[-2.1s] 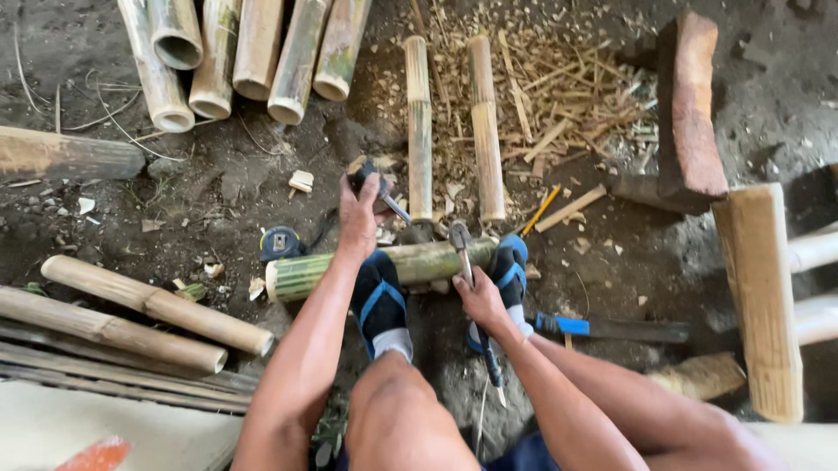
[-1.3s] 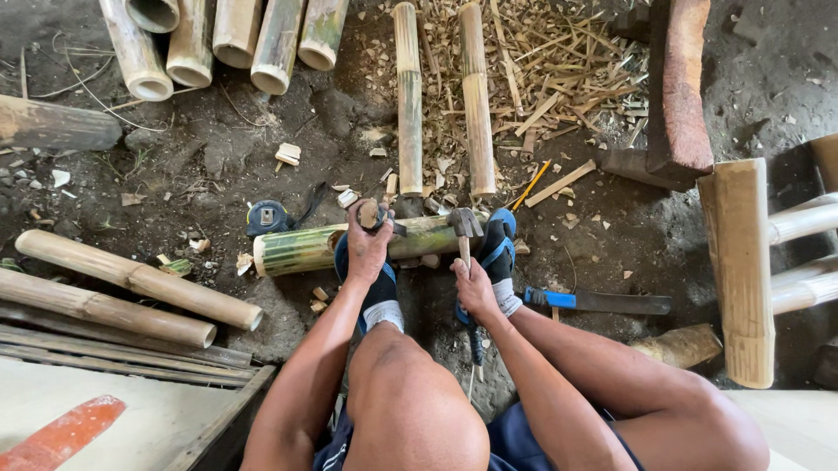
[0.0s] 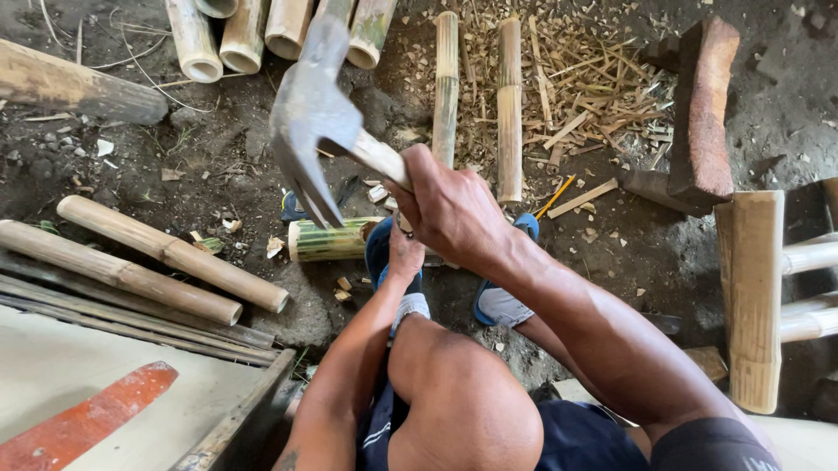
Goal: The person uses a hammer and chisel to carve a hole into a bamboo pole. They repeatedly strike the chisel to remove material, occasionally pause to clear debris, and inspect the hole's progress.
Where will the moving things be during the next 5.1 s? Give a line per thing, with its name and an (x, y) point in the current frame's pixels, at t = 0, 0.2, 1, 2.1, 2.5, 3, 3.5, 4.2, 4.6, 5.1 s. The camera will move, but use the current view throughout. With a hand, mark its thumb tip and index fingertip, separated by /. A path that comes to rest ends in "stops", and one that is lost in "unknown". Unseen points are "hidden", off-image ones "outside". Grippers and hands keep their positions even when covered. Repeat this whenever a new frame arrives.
claw hammer: (373, 154) (427, 216) (480, 216) (515, 253) (541, 251) (586, 208) (639, 204) (513, 241) (504, 240) (492, 242)
wooden-handled chisel: (406, 228) (409, 226) (409, 213) (471, 179) (471, 192) (475, 215) (477, 214) (462, 243) (430, 167) (413, 192)
left hand: (433, 228)/(413, 206) (429, 225)/(409, 205) (430, 212)/(411, 199) (490, 192)/(482, 171) (483, 210)/(479, 188) (479, 233)/(490, 206) (479, 235)/(490, 215) (463, 255)/(477, 225) (448, 171)/(432, 151) (433, 191)/(416, 175)
right hand: (411, 195)/(425, 187) (448, 229)/(451, 214) (484, 242)/(494, 239) (505, 265)/(513, 277) (530, 258)/(537, 269) (575, 223)/(576, 227) (615, 227)/(609, 226) (505, 252)/(512, 256) (494, 253)/(500, 261) (484, 255)/(492, 262)

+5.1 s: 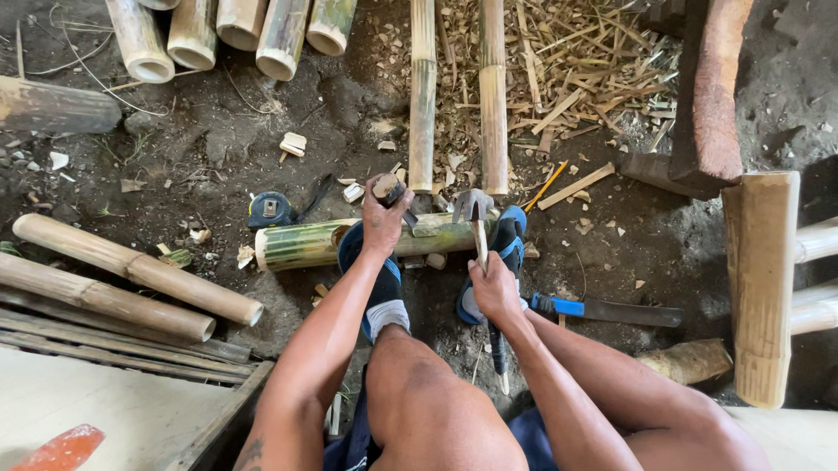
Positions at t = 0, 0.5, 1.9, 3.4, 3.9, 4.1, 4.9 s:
claw hammer: (481, 246) (471, 215) (424, 206) (517, 246) (504, 221) (566, 204) (479, 240)
wooden-handled chisel: (394, 198) (396, 221) (404, 217) (448, 182) (464, 202) (464, 210) (450, 221)
left hand: (415, 195)/(397, 179) (418, 218)/(401, 202) (421, 217)/(409, 204) (467, 197)/(457, 174) (469, 232)/(475, 199) (466, 235)/(478, 201) (461, 241)/(458, 202)
right hand: (472, 261)/(481, 267) (468, 235)/(479, 237) (445, 231)/(451, 213) (511, 268)/(512, 265) (507, 250)/(516, 240) (552, 232)/(557, 230) (478, 267)/(485, 260)

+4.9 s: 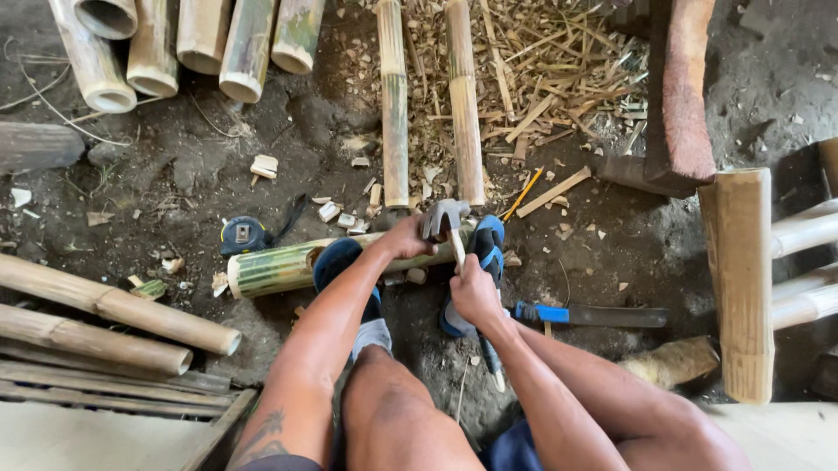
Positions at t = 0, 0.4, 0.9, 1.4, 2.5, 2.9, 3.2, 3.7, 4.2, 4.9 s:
claw hammer: (457, 249) (498, 258) (473, 265) (460, 260) (356, 179) (363, 186) (394, 239) (476, 260) (497, 273) (499, 259)
wooden-handled chisel: (428, 229) (425, 227) (380, 183) (355, 234) (370, 234) (375, 234) (373, 239) (395, 214) (442, 203) (437, 231)
left hand: (440, 249)/(435, 209) (439, 236)/(434, 206) (391, 189)/(382, 164) (379, 235)/(360, 218) (392, 238)/(373, 221) (398, 240)/(373, 223) (396, 241)/(381, 226) (418, 227)/(398, 198) (461, 223)/(452, 184) (450, 254)/(453, 217)
right hand: (458, 276)/(464, 268) (486, 282)/(491, 275) (469, 287)/(472, 279) (458, 287)/(461, 279) (388, 230)/(390, 207) (400, 231)/(405, 222) (418, 257)/(423, 243) (475, 286)/(478, 280) (491, 299)/(492, 294) (481, 285)/(489, 275)

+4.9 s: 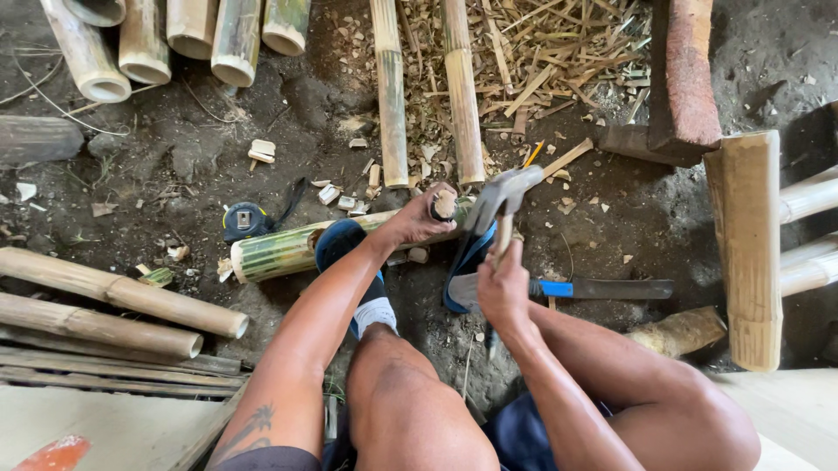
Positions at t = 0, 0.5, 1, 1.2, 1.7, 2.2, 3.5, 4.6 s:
claw hammer: (504, 233) (474, 218) (478, 218) (497, 212) (477, 238) (471, 238) (511, 201) (469, 216)
wooden-handled chisel: (441, 208) (445, 203) (435, 209) (441, 204) (381, 150) (389, 178) (433, 194) (377, 187)
left hand: (454, 231)/(458, 194) (453, 227)/(458, 188) (445, 230)/(450, 186) (444, 230)/(449, 191) (406, 161)/(384, 132) (409, 185)/(389, 159) (442, 215)/(439, 173) (396, 187)/(378, 165)
right hand: (487, 260)/(494, 249) (481, 245)/(489, 235) (482, 246)/(492, 237) (479, 245)/(487, 239) (474, 264)/(477, 260) (469, 263)/(472, 259) (498, 225)/(502, 224) (469, 241)/(472, 234)

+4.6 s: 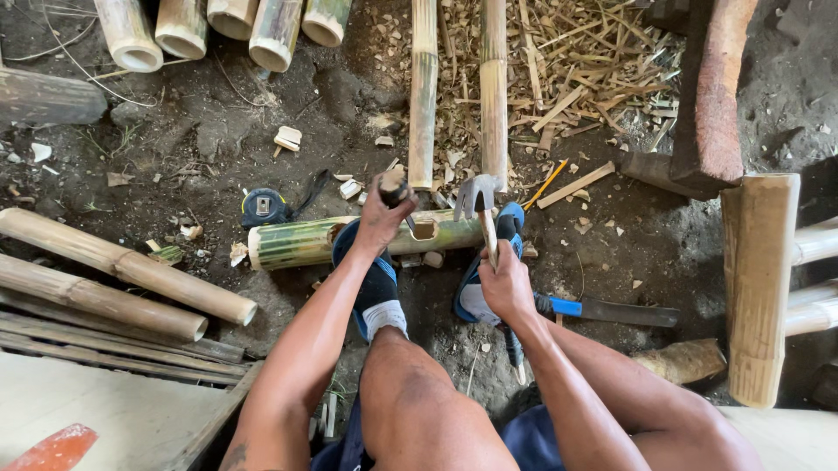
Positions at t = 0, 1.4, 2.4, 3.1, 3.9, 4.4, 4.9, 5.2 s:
claw hammer: (488, 235) (469, 166) (488, 203) (508, 144) (475, 226) (477, 220) (450, 211) (439, 223)
wooden-handled chisel: (398, 198) (417, 196) (421, 192) (425, 196) (426, 238) (420, 205) (411, 219) (410, 219)
left hand: (417, 200)/(400, 177) (432, 208)/(430, 186) (447, 208)/(435, 185) (438, 211)/(437, 191) (442, 248)/(438, 226) (441, 223)/(432, 197) (433, 225)/(425, 197) (432, 224)/(424, 200)
right hand: (486, 261)/(489, 254) (480, 200)/(489, 193) (483, 226)/(490, 217) (488, 191)/(491, 189) (474, 253)/(484, 246) (478, 250)/(485, 238) (461, 244)/(470, 236) (453, 243)/(463, 230)

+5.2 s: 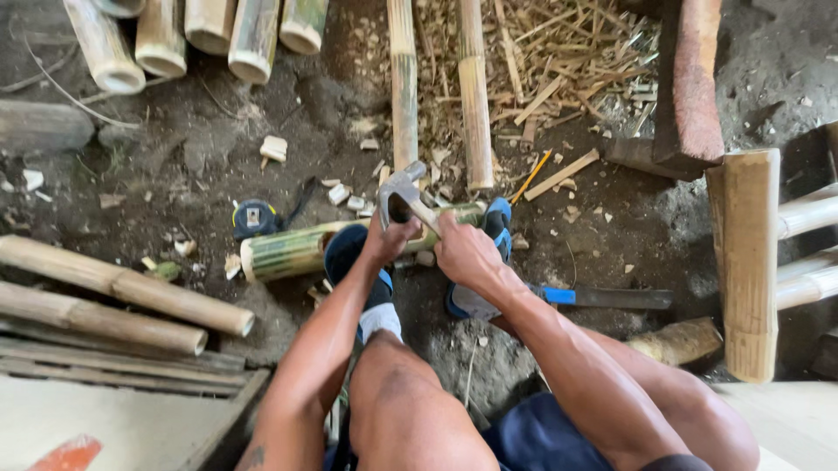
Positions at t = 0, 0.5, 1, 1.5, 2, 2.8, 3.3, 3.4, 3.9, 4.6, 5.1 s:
claw hammer: (424, 215) (433, 218) (455, 210) (416, 210) (415, 223) (484, 219) (470, 190) (469, 180) (428, 130) (445, 201) (470, 192)
wooden-handled chisel: (398, 213) (407, 212) (390, 204) (391, 220) (394, 226) (410, 198) (402, 183) (399, 181) (410, 186) (419, 198) (404, 193)
left hand: (420, 217)/(411, 194) (429, 222)/(420, 205) (412, 207)/(396, 190) (412, 218)/(394, 202) (416, 226)/(407, 213) (426, 199)/(406, 174) (422, 180)/(413, 172) (422, 181)/(412, 172) (432, 188)/(420, 178) (439, 205)/(429, 192) (425, 198)/(407, 178)
right hand: (440, 233)/(449, 220) (447, 241)/(455, 225) (463, 240)/(469, 227) (442, 233)/(446, 223) (438, 235)/(442, 227) (489, 244)/(494, 239) (475, 220)/(480, 211) (474, 211)/(479, 202) (455, 168)/(459, 157) (460, 220)/(467, 206) (479, 222)/(486, 213)

